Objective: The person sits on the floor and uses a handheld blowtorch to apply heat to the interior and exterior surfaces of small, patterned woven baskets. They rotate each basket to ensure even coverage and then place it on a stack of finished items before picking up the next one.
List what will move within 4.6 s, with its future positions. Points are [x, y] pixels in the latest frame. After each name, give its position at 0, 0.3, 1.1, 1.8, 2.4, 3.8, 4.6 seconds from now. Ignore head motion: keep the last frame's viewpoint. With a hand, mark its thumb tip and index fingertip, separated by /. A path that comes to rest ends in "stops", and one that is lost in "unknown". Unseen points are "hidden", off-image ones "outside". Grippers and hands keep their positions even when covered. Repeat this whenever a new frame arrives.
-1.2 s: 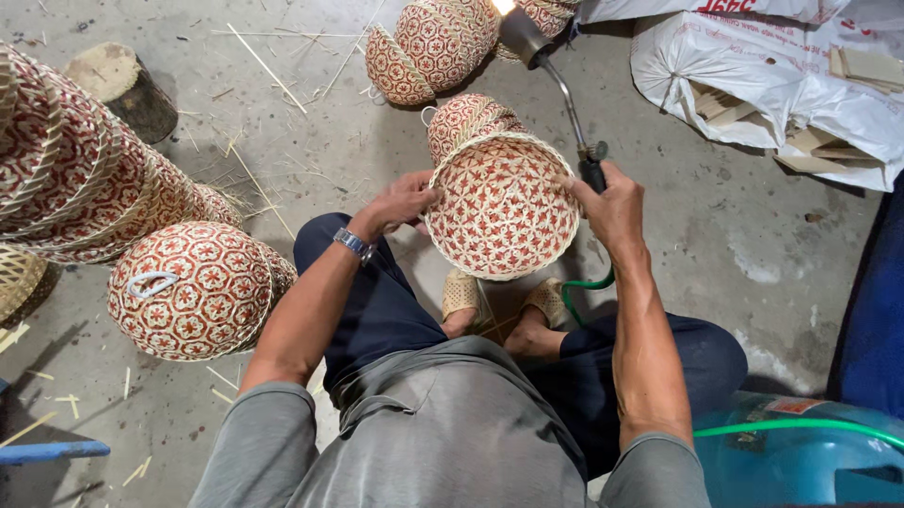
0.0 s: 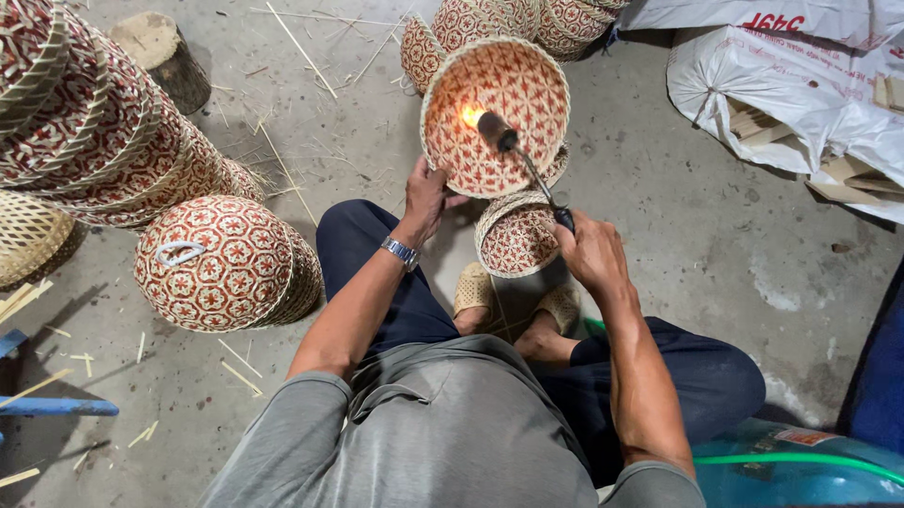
red-patterned woven basket: [494, 117] [474, 95] [441, 86] [446, 101] [484, 128] [497, 142] [467, 133]
handheld gas blowtorch: [534, 172] [527, 177] [546, 182] [571, 171] [585, 147] [540, 183] [612, 173]
left hand: [446, 161]/[446, 149] [430, 153]/[422, 132] [415, 152]/[405, 136] [409, 153]/[415, 145] [435, 159]/[444, 154] [433, 132]/[431, 139] [414, 110]/[429, 83]
right hand: [548, 224]/[562, 224] [548, 231]/[561, 231] [557, 246]/[572, 247] [588, 226]/[610, 236] [594, 207]/[613, 220] [564, 235]/[582, 240] [627, 242]/[632, 265]

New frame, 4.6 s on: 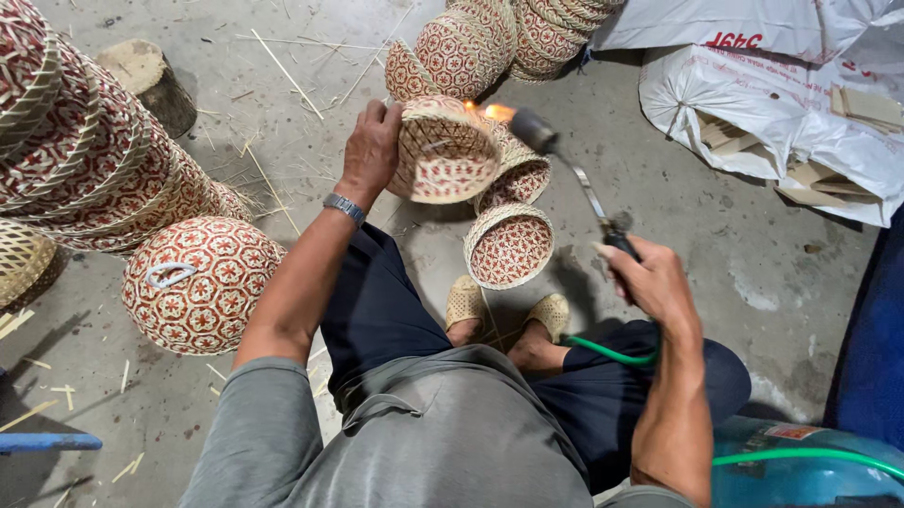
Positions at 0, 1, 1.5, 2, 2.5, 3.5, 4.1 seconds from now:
red-patterned woven basket: [442, 150] [445, 173] [427, 158] [395, 119] [201, 206] [144, 305] [170, 292]
handheld gas blowtorch: [582, 181] [545, 193] [548, 167] [527, 205] [554, 169] [523, 183] [524, 183]
left hand: [389, 131]/[402, 104] [425, 164]/[401, 136] [374, 138]/[387, 144] [331, 139]/[352, 118] [132, 276]/[128, 254] [183, 283]/[34, 281] [196, 274]/[85, 244]
right hand: [602, 246]/[608, 268] [571, 248]/[586, 271] [572, 212]/[586, 235] [570, 257]/[581, 275] [572, 230]/[580, 250] [543, 233]/[552, 249] [542, 230]/[552, 247]

